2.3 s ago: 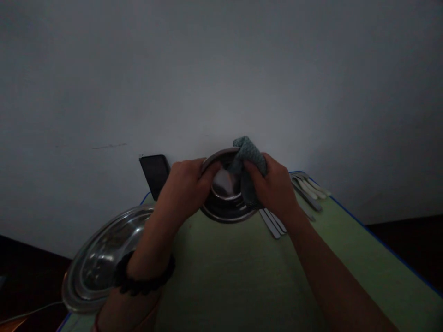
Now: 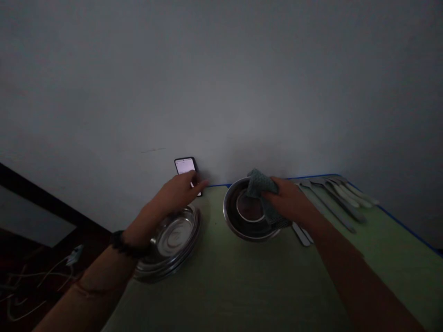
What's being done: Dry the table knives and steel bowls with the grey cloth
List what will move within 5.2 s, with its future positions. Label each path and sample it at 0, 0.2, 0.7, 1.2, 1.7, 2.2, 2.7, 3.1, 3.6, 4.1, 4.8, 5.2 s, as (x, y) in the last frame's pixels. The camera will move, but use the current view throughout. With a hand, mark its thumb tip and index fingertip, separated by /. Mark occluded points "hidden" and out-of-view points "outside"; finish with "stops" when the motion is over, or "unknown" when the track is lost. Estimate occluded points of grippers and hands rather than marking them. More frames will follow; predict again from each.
small steel bowl: (252, 209) (257, 197) (261, 215) (256, 187) (263, 171) (275, 166) (264, 168) (275, 181) (259, 165) (277, 202) (254, 171) (257, 168)
grey cloth: (263, 192) (276, 183) (266, 187) (277, 170) (279, 177) (300, 164) (282, 176) (296, 174) (272, 179) (287, 181) (290, 163) (271, 177)
left hand: (206, 184)/(200, 186) (244, 193)/(239, 191) (250, 194)/(251, 200) (245, 167)/(236, 188) (257, 159)/(263, 153) (263, 159)/(264, 136) (256, 154)/(261, 140) (279, 165)/(283, 134) (258, 169)/(257, 143) (289, 183)/(305, 147) (242, 174)/(258, 164) unknown
right hand: (265, 192)/(261, 192) (273, 182)/(270, 180) (263, 191)/(265, 193) (271, 166)/(276, 156) (269, 174)/(271, 167) (289, 153)/(286, 155) (272, 173)/(273, 167) (281, 169)/(278, 164) (265, 168)/(262, 165) (273, 175)/(275, 174) (279, 154)/(270, 154) (262, 179)/(265, 167)

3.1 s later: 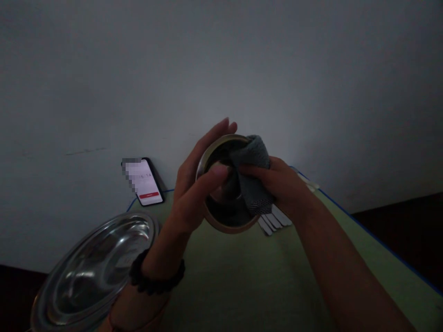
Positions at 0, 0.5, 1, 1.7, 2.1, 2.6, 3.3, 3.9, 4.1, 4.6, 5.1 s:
small steel bowl: (230, 184) (215, 166) (232, 206) (207, 174) (217, 169) (223, 180) (234, 212) (221, 238) (218, 233) (226, 223) (219, 219)
grey cloth: (253, 172) (233, 179) (245, 181) (247, 162) (232, 178) (244, 164) (236, 184) (217, 209) (215, 204) (225, 198) (227, 198)
left hand: (226, 167)/(230, 131) (206, 172)/(204, 142) (236, 187)/(253, 146) (178, 183)/(200, 168) unknown
right hand: (238, 169)/(237, 164) (225, 169)/(222, 166) (230, 176)/(234, 174) (235, 153)/(228, 153) (223, 180)/(226, 167) (237, 163)/(240, 166) (238, 185)/(236, 181) (215, 214)/(218, 210) (214, 208)/(215, 206) (224, 200)/(215, 196) (220, 198)/(221, 198)

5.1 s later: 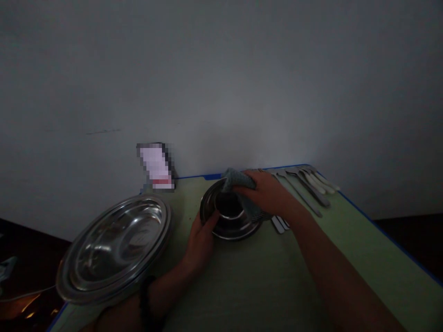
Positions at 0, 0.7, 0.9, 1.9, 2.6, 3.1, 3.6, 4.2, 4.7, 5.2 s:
small steel bowl: (231, 209) (238, 220) (238, 221) (230, 214) (226, 206) (247, 226) (236, 214) (236, 215) (241, 210) (244, 220)
grey cloth: (242, 189) (229, 194) (229, 194) (234, 185) (235, 184) (246, 202) (246, 193) (224, 194) (244, 183) (235, 193)
left hand: (220, 209)/(220, 198) (229, 216)/(230, 205) (227, 216)/(228, 207) unknown
right hand: (234, 188)/(234, 189) (233, 203)/(220, 185) (233, 196)/(230, 192) (235, 191)/(232, 187) (234, 181)/(236, 179) (243, 195)/(242, 197) (241, 193)/(243, 196) (240, 192)/(228, 187) (251, 191)/(246, 188) (242, 197)/(232, 192)

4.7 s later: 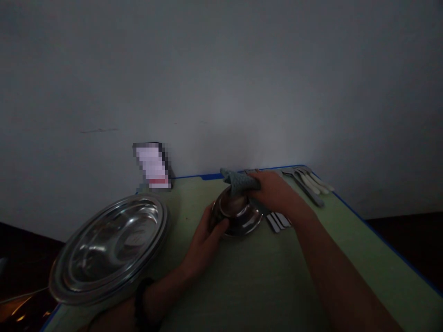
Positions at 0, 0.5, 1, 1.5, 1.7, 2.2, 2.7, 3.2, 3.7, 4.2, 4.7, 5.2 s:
small steel bowl: (237, 210) (240, 220) (226, 205) (237, 216) (233, 218) (233, 219) (233, 219) (233, 219) (232, 219) (232, 220) (220, 215) (228, 223)
grey cloth: (240, 183) (231, 193) (245, 192) (241, 192) (234, 192) (234, 193) (234, 193) (234, 193) (234, 192) (235, 192) (233, 188) (230, 197)
left hand: (227, 217)/(224, 198) (227, 215)/(228, 202) (219, 209)/(220, 199) (224, 215)/(224, 200) (225, 215)/(224, 201) (225, 216)/(225, 203) (226, 216)/(224, 203) (224, 215)/(225, 204) (224, 215)/(225, 204) (222, 213)/(224, 206) (209, 215)/(206, 199) (218, 219)/(219, 203)
right hand: (247, 191)/(242, 188) (238, 197)/(228, 192) (238, 189)/(240, 190) (243, 196)/(239, 198) (241, 196)/(232, 200) (241, 197)/(233, 200) (241, 197)/(235, 201) (240, 197)/(235, 200) (239, 197)/(237, 199) (238, 198)/(236, 199) (233, 194)/(227, 194) (230, 202)/(228, 201)

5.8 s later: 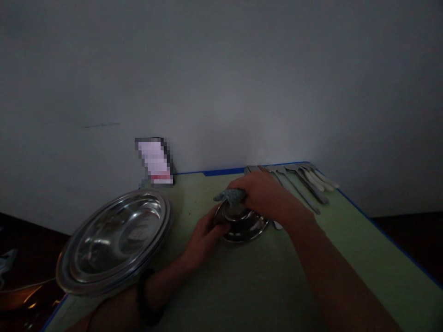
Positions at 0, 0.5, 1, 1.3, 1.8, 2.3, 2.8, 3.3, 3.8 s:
small steel bowl: (242, 219) (233, 214) (228, 199) (231, 209) (228, 210) (223, 199) (224, 197) stops
grey cloth: (232, 196) (229, 190) (247, 183) (231, 188) (231, 187) (237, 192) (237, 191) (239, 188) (237, 192)
left hand: (231, 224)/(235, 205) (227, 222)/(225, 202) (229, 216)/(224, 197) (228, 219)/(220, 196) (225, 216)/(219, 199) (224, 212)/(217, 197) (223, 210)/(215, 195) (223, 204)/(219, 192) (225, 204)/(217, 190)
right hand: (242, 196)/(231, 202) (236, 192)/(222, 189) (238, 181)/(234, 179) (241, 189)/(221, 187) (239, 189)/(219, 185) (232, 184)/(239, 172) (233, 183)/(238, 175) (236, 181)/(240, 175) (237, 180)/(239, 176)

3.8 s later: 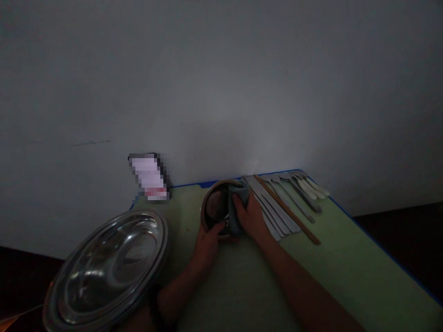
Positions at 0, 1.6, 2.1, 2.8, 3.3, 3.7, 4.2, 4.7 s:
grey cloth: (237, 205) (237, 208) (240, 205) (243, 195) (241, 200) (241, 196) stops
left hand: (227, 219)/(217, 204) (215, 219)/(204, 202) (214, 220)/(200, 200) (208, 214)/(202, 212) (214, 217)/(207, 210) (219, 227)/(209, 202) (216, 224)/(202, 205) (222, 231)/(214, 201)
right hand: (236, 194)/(238, 188) (235, 200)/(233, 198) (240, 198)/(236, 193) (241, 202)/(238, 190) (240, 198)/(236, 192) (242, 205)/(235, 193) (235, 203)/(230, 195) (240, 202)/(235, 189)

